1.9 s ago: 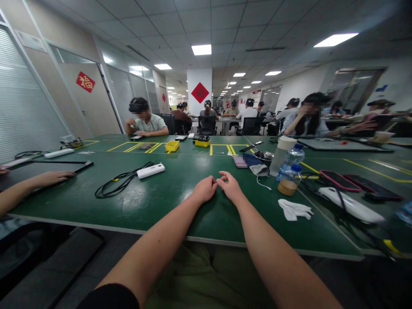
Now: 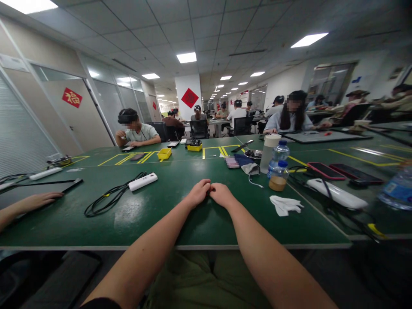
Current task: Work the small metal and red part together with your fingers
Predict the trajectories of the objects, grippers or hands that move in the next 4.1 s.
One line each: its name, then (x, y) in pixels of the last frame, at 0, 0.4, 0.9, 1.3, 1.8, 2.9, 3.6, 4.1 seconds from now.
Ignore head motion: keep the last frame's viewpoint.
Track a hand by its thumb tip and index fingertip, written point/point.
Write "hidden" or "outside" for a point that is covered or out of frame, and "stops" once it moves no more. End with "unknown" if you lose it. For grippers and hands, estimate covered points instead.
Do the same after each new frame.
left hand: (207, 183)/(211, 181) (202, 193)/(210, 187) (202, 192)/(205, 191) (206, 187)/(206, 182) stops
right hand: (211, 193)/(208, 194) (208, 195)/(207, 194) (209, 194)/(209, 194) (209, 185)/(207, 185) stops

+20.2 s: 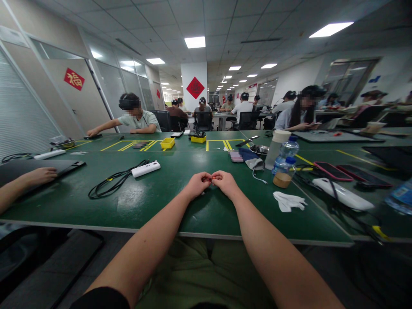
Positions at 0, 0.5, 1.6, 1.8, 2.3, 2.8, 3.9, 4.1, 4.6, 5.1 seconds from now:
left hand: (210, 184)/(213, 180) (209, 183)/(211, 179) (210, 182)/(210, 176) (210, 182)/(210, 177) (209, 181)/(209, 175) (210, 181)/(211, 177) (209, 180)/(212, 177) (208, 181)/(213, 179) (207, 182)/(211, 182) (211, 178)/(211, 172)
right hand: (213, 181)/(211, 178) (214, 181)/(212, 178) (211, 179)/(211, 177) (212, 181)/(210, 179) (211, 179)/(209, 177) (210, 181)/(208, 179) (211, 183)/(211, 183) (211, 182)/(211, 182) (209, 185)/(208, 181) (212, 181)/(204, 172)

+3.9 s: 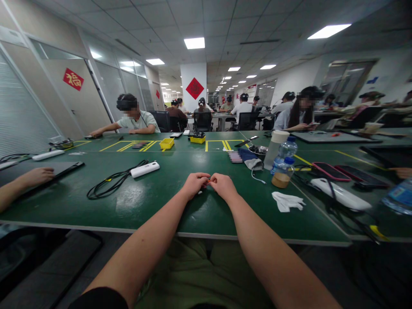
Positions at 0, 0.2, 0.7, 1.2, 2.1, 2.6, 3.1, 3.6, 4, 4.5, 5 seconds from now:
small metal and red part: (209, 181) (209, 180) (207, 181) (207, 178) hidden hidden (143, 183) (148, 181) (198, 181) (206, 185) (202, 178)
left hand: (208, 181)/(211, 178) (207, 181)/(212, 180) (206, 182)/(210, 183) (210, 178)/(210, 173) (203, 174)/(204, 176) (201, 182)/(200, 181) (145, 177)/(145, 179) (143, 166)/(155, 171) (192, 166)/(201, 168) (205, 189)/(210, 183) (202, 180)/(203, 178)
right hand: (210, 183)/(210, 184) (210, 183)/(210, 183) (208, 186)/(207, 182) (211, 181)/(203, 173) (210, 182)/(208, 172) (211, 182)/(209, 174) (211, 182)/(209, 173) (212, 181)/(210, 174) (209, 185)/(208, 184) (210, 186)/(209, 186) (208, 191)/(210, 191)

